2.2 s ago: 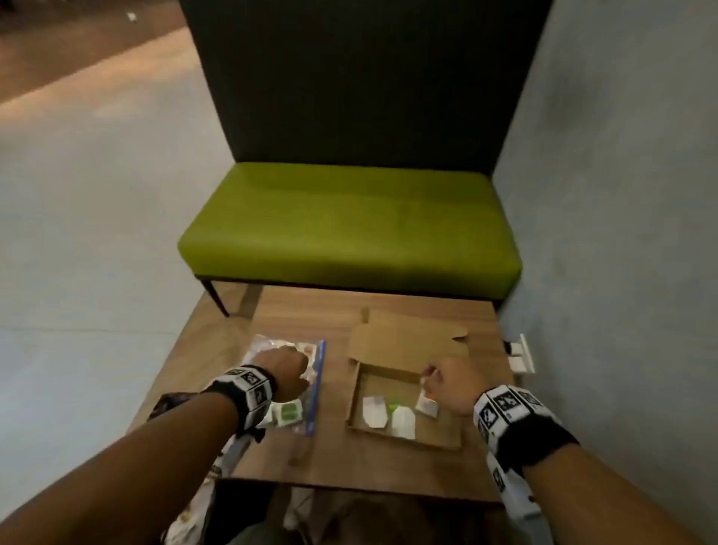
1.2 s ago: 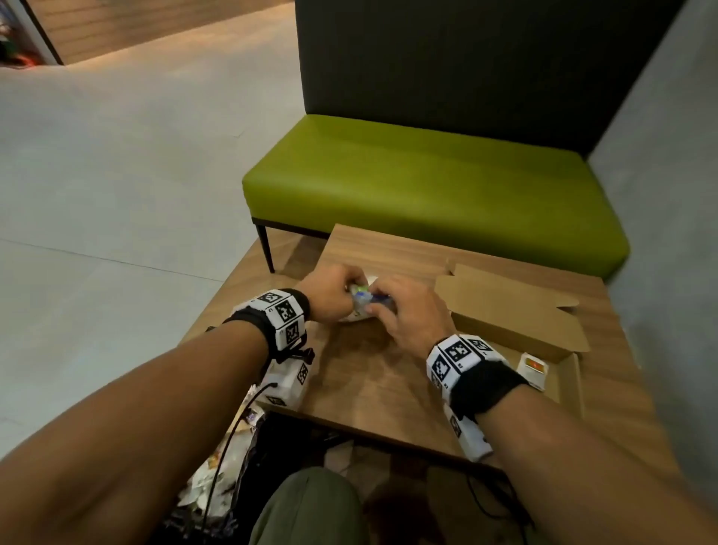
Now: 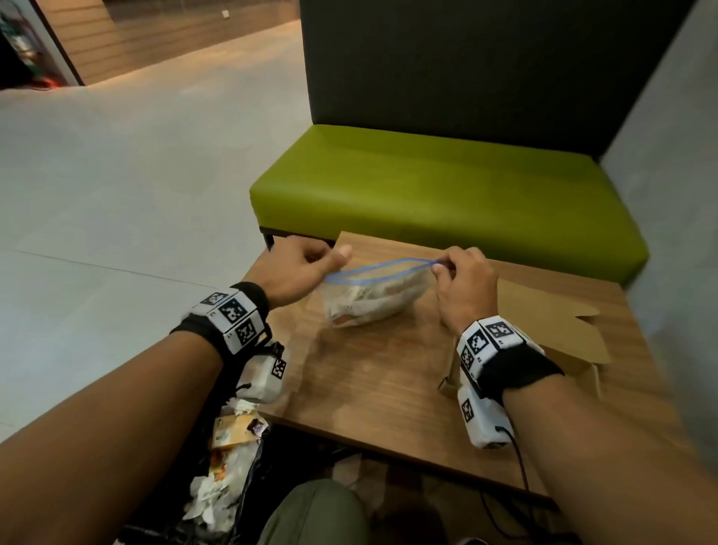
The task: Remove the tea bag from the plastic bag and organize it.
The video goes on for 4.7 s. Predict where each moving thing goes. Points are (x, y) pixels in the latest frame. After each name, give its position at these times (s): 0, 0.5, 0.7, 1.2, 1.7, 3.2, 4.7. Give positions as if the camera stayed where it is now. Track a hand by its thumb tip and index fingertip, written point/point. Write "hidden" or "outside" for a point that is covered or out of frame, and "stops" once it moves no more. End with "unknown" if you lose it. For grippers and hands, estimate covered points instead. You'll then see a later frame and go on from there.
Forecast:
clear zip bag with blue seal: (376, 294) (378, 302) (372, 304) (373, 322) (373, 321) (371, 303) (371, 303)
bunch of tea bags: hidden hidden hidden hidden hidden (441, 303) (458, 323)
left hand: (350, 249)/(328, 277) (370, 278)/(367, 286) (368, 274)/(366, 282) (342, 319)/(337, 311) (337, 319)/(335, 323) (425, 306)/(429, 291) (449, 277)/(442, 288)
right hand: (440, 268)/(436, 266) (406, 275)/(407, 278) (390, 308)/(378, 306) (379, 352)/(395, 347) (375, 349)/(379, 346) (443, 294)/(434, 281) (454, 309)/(446, 299)

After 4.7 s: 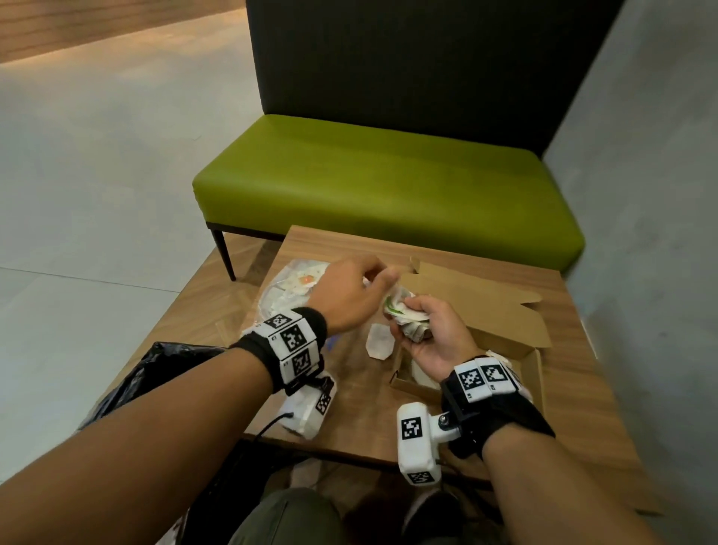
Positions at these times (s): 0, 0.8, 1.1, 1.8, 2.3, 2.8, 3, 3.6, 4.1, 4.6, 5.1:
bunch of tea bags: (407, 315) (469, 309) (493, 319) (524, 315) (505, 352) (516, 341) (499, 347) (504, 350) (493, 354) (486, 351) (480, 354)
white tea bag with green tag: (428, 370) (428, 370) (428, 370) (428, 370) (428, 370) (428, 370) (428, 370) (427, 383) (474, 319) (468, 316) (459, 318)
white tea bag with green tag: hidden (457, 268) (466, 266) (549, 243) (555, 243) (511, 317) hidden hidden hidden hidden hidden
white tea bag: (379, 340) (428, 345) stops
left hand: (395, 268)/(389, 280) (450, 274)/(436, 269) (465, 258)/(461, 271) (546, 236)/(536, 247) (551, 237)/(542, 248) (510, 315)/(502, 317) (500, 327)/(486, 311) (430, 365)/(429, 355) (458, 327)/(460, 321) (465, 315)/(470, 302) (455, 309)/(457, 315)
right hand: (403, 301)/(395, 291) (467, 278)/(455, 277) (482, 306)/(500, 295) (520, 288)/(517, 278) (502, 325)/(501, 325) (535, 305)/(497, 295) (500, 309)/(491, 311) (491, 331)/(504, 323) (485, 305)/(476, 324) (470, 318)/(467, 319) (462, 323)/(465, 320)

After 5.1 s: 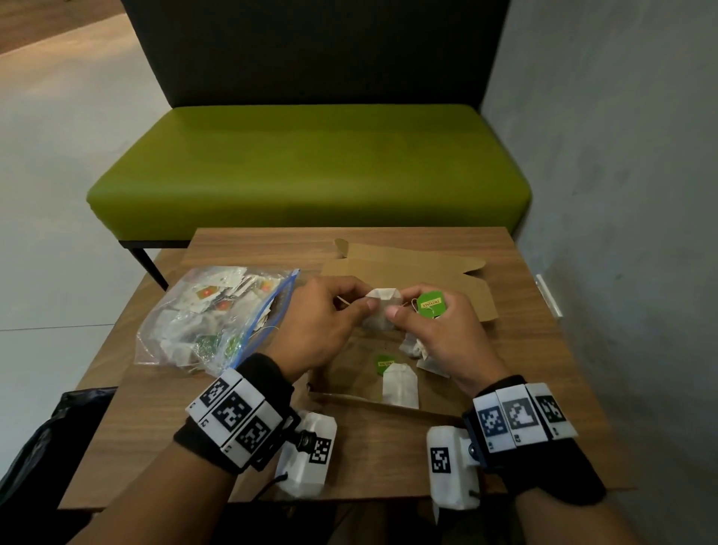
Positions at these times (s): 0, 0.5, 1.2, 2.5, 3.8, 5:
bunch of tea bags: (415, 343) (410, 349) (403, 336) (388, 342) (462, 326) (437, 352)
white tea bag with green tag: (383, 306) (374, 325) (370, 319) (353, 322) hidden hidden
white tea bag with green tag: (401, 385) (401, 385) (401, 385) (401, 385) (401, 385) (415, 313)
left hand: (376, 296)/(381, 302) (348, 330)/(336, 317) (365, 309)/(362, 315) (350, 332)/(339, 316) (424, 332)/(412, 325) (415, 311)/(403, 293)
right hand: (389, 310)/(392, 306) (383, 316)/(384, 321) (384, 289)/(382, 312) (361, 312)/(362, 318) (446, 304)/(451, 295) (410, 319)/(408, 311)

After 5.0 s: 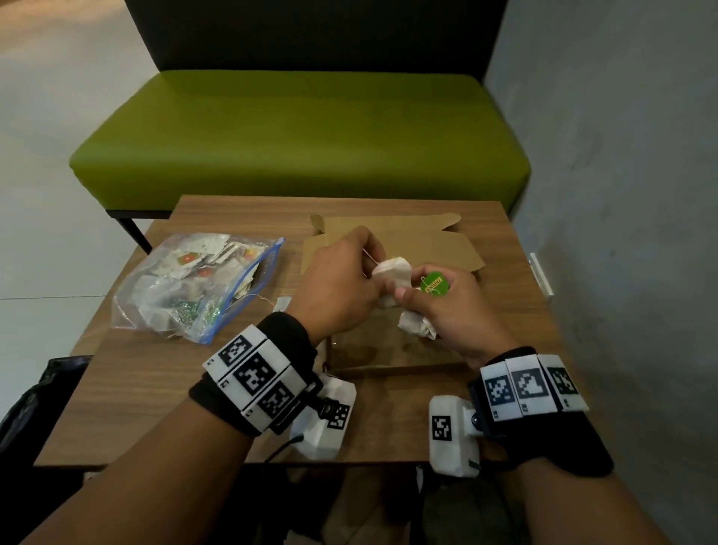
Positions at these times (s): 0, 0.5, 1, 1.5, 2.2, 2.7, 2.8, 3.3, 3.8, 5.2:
bunch of tea bags: (417, 321) (413, 311) (400, 314) (392, 300) (379, 326) (385, 314) (389, 304) (396, 288) (391, 289) (379, 331)
white tea bag with green tag: (392, 276) (368, 266) (359, 265) (365, 241) (338, 224) (332, 248) (337, 268) (352, 291) (348, 265) (339, 297)
left hand: (396, 279)/(385, 260) (370, 239)/(382, 245) (358, 238)/(369, 250) (366, 236)/(366, 238) (335, 212)/(338, 220) (334, 231)/(343, 236) (341, 247)/(348, 258) (358, 274)/(361, 294) (361, 250)/(361, 260) (335, 293)/(323, 284)
right hand: (391, 287)/(390, 279) (388, 281)/(378, 249) (376, 263)/(356, 256) (373, 263)/(382, 250) (356, 291)/(355, 296) (363, 280)/(355, 271) (370, 271)/(364, 260) (384, 253)/(380, 244) (373, 257)/(377, 253) (353, 298)/(363, 307)

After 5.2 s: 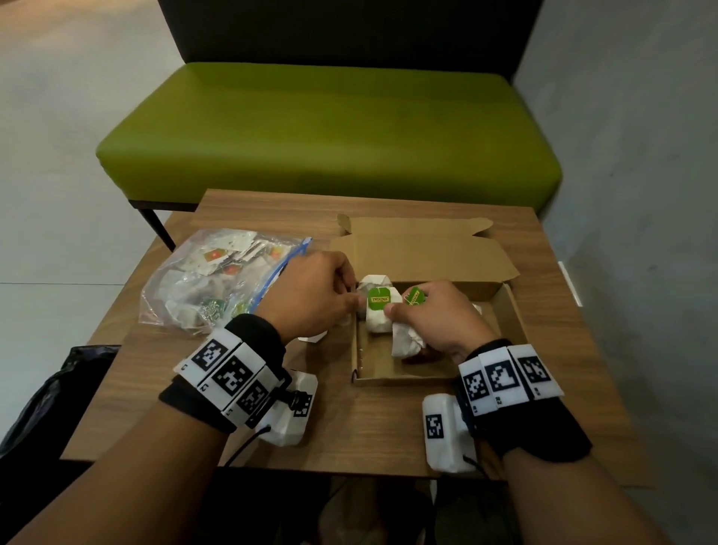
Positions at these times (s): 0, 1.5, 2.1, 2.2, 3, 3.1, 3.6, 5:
bunch of tea bags: (408, 339) (431, 299) (447, 300) (448, 298) (437, 292) (423, 301) (409, 312) (434, 272)
white tea bag with green tag: hidden (407, 275) (399, 253) (402, 254) (401, 231) (407, 227) (359, 201) (392, 300)
left hand: (365, 298)/(353, 288) (413, 272)/(403, 271) (387, 244)/(393, 257) (390, 250)/(393, 260) (388, 223)/(397, 232) (393, 222)/(401, 229) (349, 203)/(358, 196) (395, 275)/(411, 291)
right hand: (383, 304)/(392, 314) (416, 244)/(407, 258) (429, 263)/(424, 256) (431, 260)/(426, 251) (394, 279)/(402, 233) (383, 285)/(385, 244) (376, 291)/(371, 289) (398, 263)/(398, 259)

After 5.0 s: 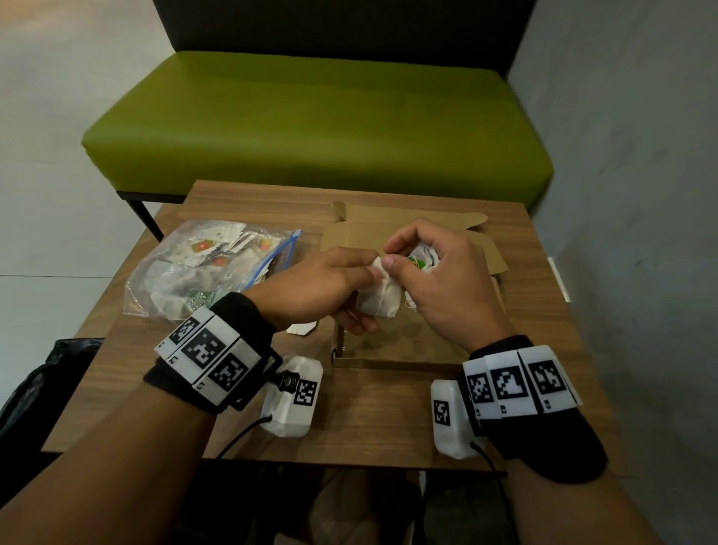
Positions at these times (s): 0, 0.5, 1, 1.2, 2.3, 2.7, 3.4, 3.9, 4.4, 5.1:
bunch of tea bags: (422, 264) (422, 269) (429, 266) (433, 271) (426, 276) (423, 285) (405, 319) (425, 297) (427, 291) (433, 276)
white tea bag with green tag: (379, 292) (365, 282) (371, 289) (372, 285) (380, 257) (380, 272) (361, 287) (362, 291) (363, 298) (363, 298)
left hand: (383, 267)/(399, 283) (373, 263)/(374, 282) (387, 268)/(374, 299) (384, 267)/(380, 294) (385, 245)/(376, 259) (380, 262)/(381, 271) (360, 276)/(352, 272) (430, 267)/(408, 258) (390, 238)/(392, 247) (386, 239)/(390, 237)
right hand: (386, 255)/(386, 251) (397, 277)/(386, 262) (394, 262)/(390, 259) (396, 258)/(390, 253) (388, 255)/(381, 233) (382, 270)/(388, 270) (370, 305)/(375, 307) (439, 224)/(398, 261) (409, 242)/(397, 247) (392, 263)/(397, 254)

